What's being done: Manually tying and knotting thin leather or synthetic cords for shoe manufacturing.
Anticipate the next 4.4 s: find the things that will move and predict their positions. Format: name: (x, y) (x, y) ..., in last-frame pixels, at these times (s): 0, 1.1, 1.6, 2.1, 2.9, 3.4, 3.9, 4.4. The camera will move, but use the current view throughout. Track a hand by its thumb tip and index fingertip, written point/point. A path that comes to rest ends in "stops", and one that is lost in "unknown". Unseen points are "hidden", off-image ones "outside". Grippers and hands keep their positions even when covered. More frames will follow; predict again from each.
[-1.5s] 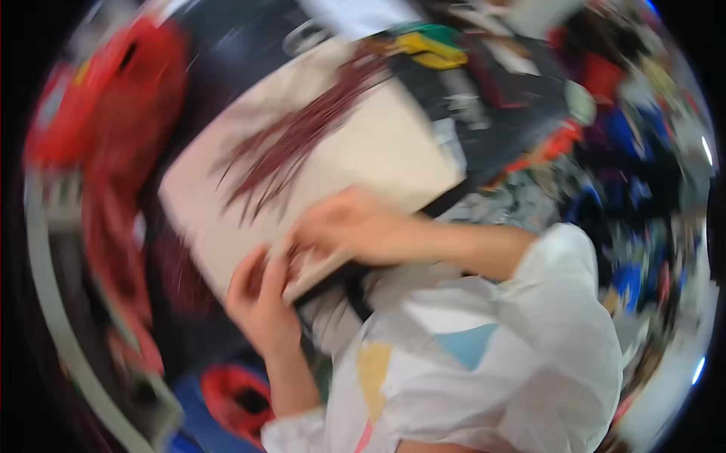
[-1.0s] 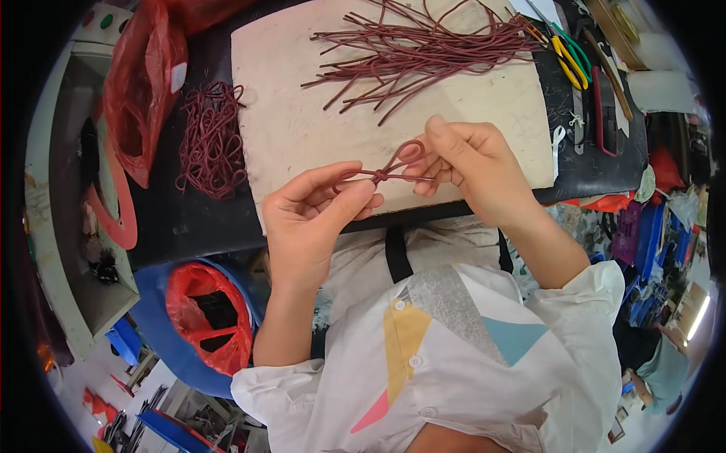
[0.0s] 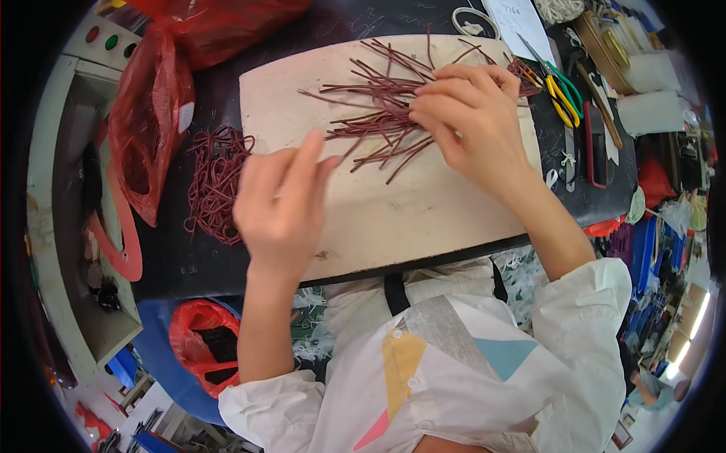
maroon cord: hidden (376, 179) (371, 190) (366, 219) (350, 226) (155, 159) hidden hidden
small red plastic bag of cords: (150, 122) (150, 122) (150, 122) (150, 122) (150, 122) (150, 122) (150, 130) (119, 166)
left hand: (325, 160)/(321, 136) (338, 195)/(337, 174) (364, 207)/(354, 181) (346, 226)/(353, 204) (331, 235)/(334, 219) (146, 173)/(137, 155) (157, 168)/(157, 171) (91, 207)/(93, 204)
right hand: (430, 114)/(428, 112) (422, 180)/(421, 172) (396, 184)/(406, 172) (406, 205)/(403, 204) (380, 193)/(362, 184) (198, 143)/(166, 139) (159, 95)/(155, 93) (97, 180)/(91, 180)

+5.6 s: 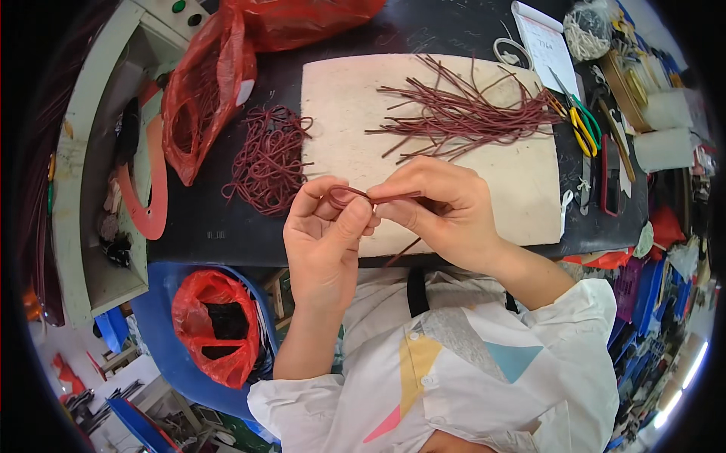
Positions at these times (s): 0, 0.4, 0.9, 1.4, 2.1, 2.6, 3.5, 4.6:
maroon cord: (372, 200) (396, 215) (411, 216) (429, 254) (412, 230) (407, 243) (413, 220) (404, 225)
left hand: (355, 204)/(343, 181) (383, 227)/(378, 210) (404, 227)/(401, 207) (419, 255)/(424, 251) (407, 240)/(410, 229) (397, 243)/(396, 230) (402, 235)/(406, 223) (391, 222)/(392, 212)
right hand: (384, 203)/(378, 193) (425, 221)/(427, 216) (428, 211)/(436, 197) (439, 183)/(427, 172) (416, 224)/(410, 217) (423, 235)/(413, 224) (428, 210)/(423, 199) (423, 217)/(422, 212)

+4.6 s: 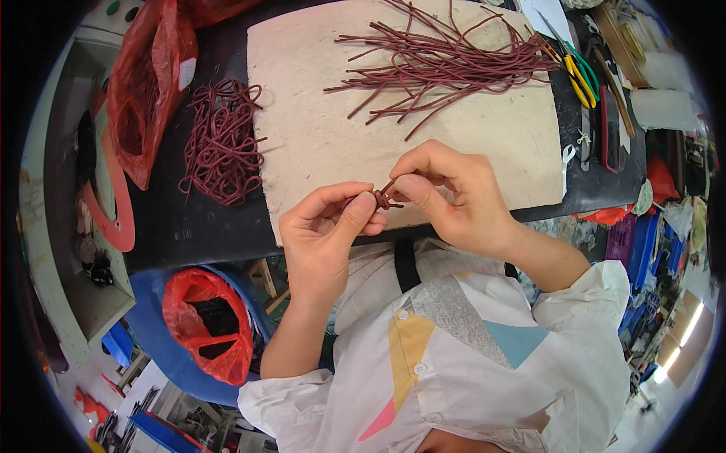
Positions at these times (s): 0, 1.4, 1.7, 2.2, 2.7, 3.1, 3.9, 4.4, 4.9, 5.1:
maroon cord: (381, 199) (376, 198) (374, 198) (401, 225) (410, 239) (396, 203) (377, 194) (383, 196) (404, 238) (375, 190)
left hand: (365, 198)/(366, 184) (344, 178)/(352, 172) (349, 185)/(344, 162) (388, 226)/(394, 217) (395, 241)/(403, 229) (380, 222)/(387, 200) (359, 201)/(369, 197) (366, 202)/(367, 185) (392, 228)/(395, 236) (356, 206)/(363, 205)
right hand: (403, 188)/(402, 182) (402, 184)/(389, 173) (395, 201)/(384, 189) (406, 217)/(412, 211) (412, 214)/(414, 233) (400, 216)/(398, 202) (409, 184)/(392, 183) (411, 176)/(401, 185) (403, 220)/(402, 227) (406, 190)/(398, 186)

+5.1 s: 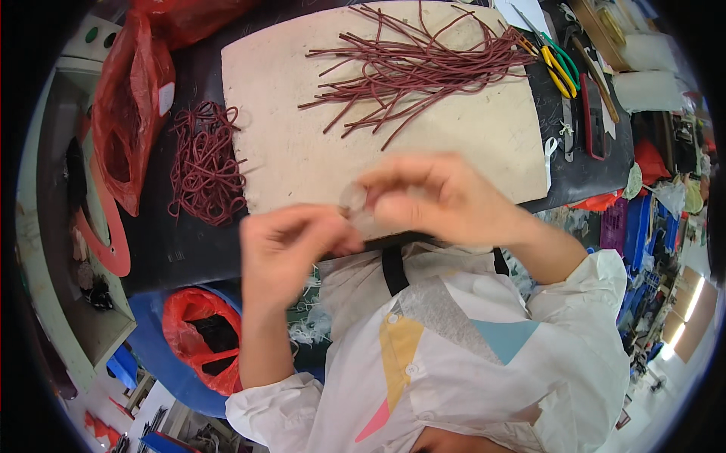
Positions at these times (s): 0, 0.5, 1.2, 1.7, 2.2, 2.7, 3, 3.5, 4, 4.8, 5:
maroon cord: hidden (348, 138) (327, 162) (352, 191) (337, 170) (376, 219) (371, 232) (354, 193) (368, 228) (361, 197) (362, 196)
left hand: (337, 220)/(345, 218) (323, 151)/(316, 117) (307, 180)/(305, 166) (339, 205)/(337, 183) (307, 191)/(303, 176) (368, 229)/(367, 216) (363, 238)/(362, 222) (341, 202)/(342, 188) (355, 226)/(359, 215) (347, 215)/(342, 205) (332, 201)/(336, 190)
right hand: (383, 203)/(376, 198) (405, 127)/(397, 118) (355, 169)/(342, 158) (360, 172)/(361, 178) (378, 207)/(385, 199) (367, 157)/(351, 135) (352, 145)/(342, 138) (363, 202)/(355, 175) (360, 211)/(363, 208) (386, 193)/(381, 187) (389, 197)/(385, 192)

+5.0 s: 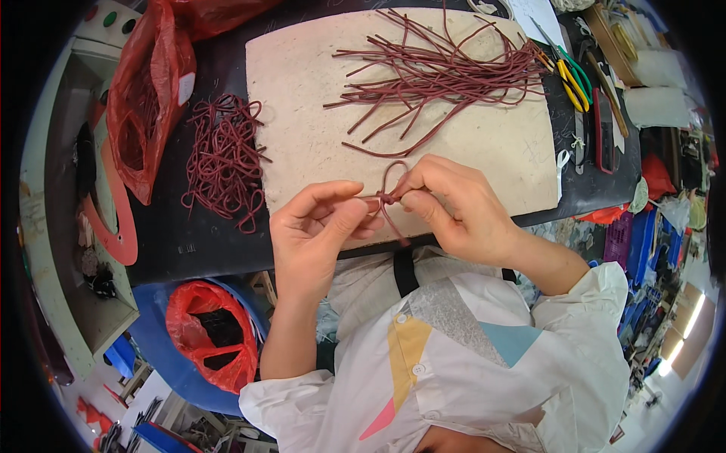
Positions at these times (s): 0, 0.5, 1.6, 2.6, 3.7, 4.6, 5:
maroon cord: (386, 197) (379, 204) (373, 202) (373, 202) (374, 206) (362, 214) (354, 213)
left hand: (356, 200)/(359, 189) (364, 213)/(364, 202) (357, 203)/(356, 191) (363, 211)/(361, 195) (365, 214)/(363, 199) (345, 219)/(348, 205) (320, 211)/(329, 210)
right hand: (411, 199)/(407, 194) (398, 193)/(390, 172) (392, 203)/(392, 195) (388, 209)/(392, 199) (390, 216)/(396, 204) (394, 213)/(388, 201) (393, 218)/(386, 209)

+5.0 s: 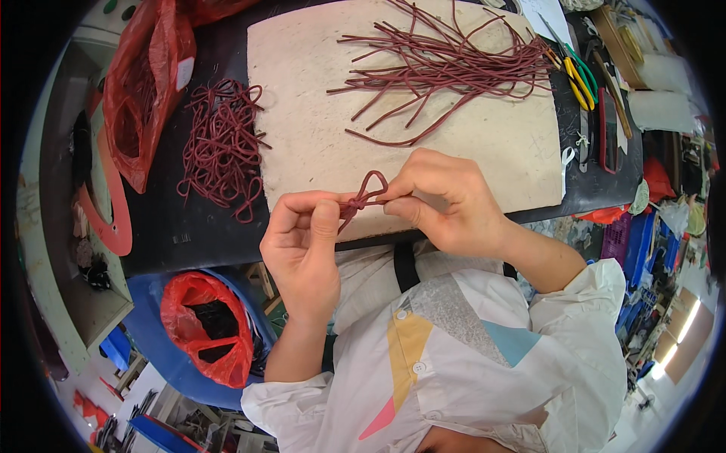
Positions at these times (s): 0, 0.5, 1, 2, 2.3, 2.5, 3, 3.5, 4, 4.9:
maroon cord: (357, 203) (375, 205) (377, 212) (382, 214) (388, 213) (398, 223) (386, 208) (406, 247) (389, 216) (388, 188)
left hand: (322, 200)/(331, 199) (344, 206)/(343, 195) (357, 201)/(358, 191) (368, 219)/(365, 203) (378, 221)/(374, 196) (382, 227)/(379, 204) (366, 200)/(379, 204) (396, 251)/(403, 246) (376, 228)/(373, 191) (342, 194)/(359, 188)
right hand: (397, 208)/(391, 199) (391, 211)/(393, 190) (396, 212)/(401, 205) (390, 218)/(392, 207) (402, 200)/(395, 205) (408, 193)/(401, 221) (407, 191)/(406, 196) (407, 222)/(409, 240) (408, 209)/(400, 194) (414, 181)/(408, 184)

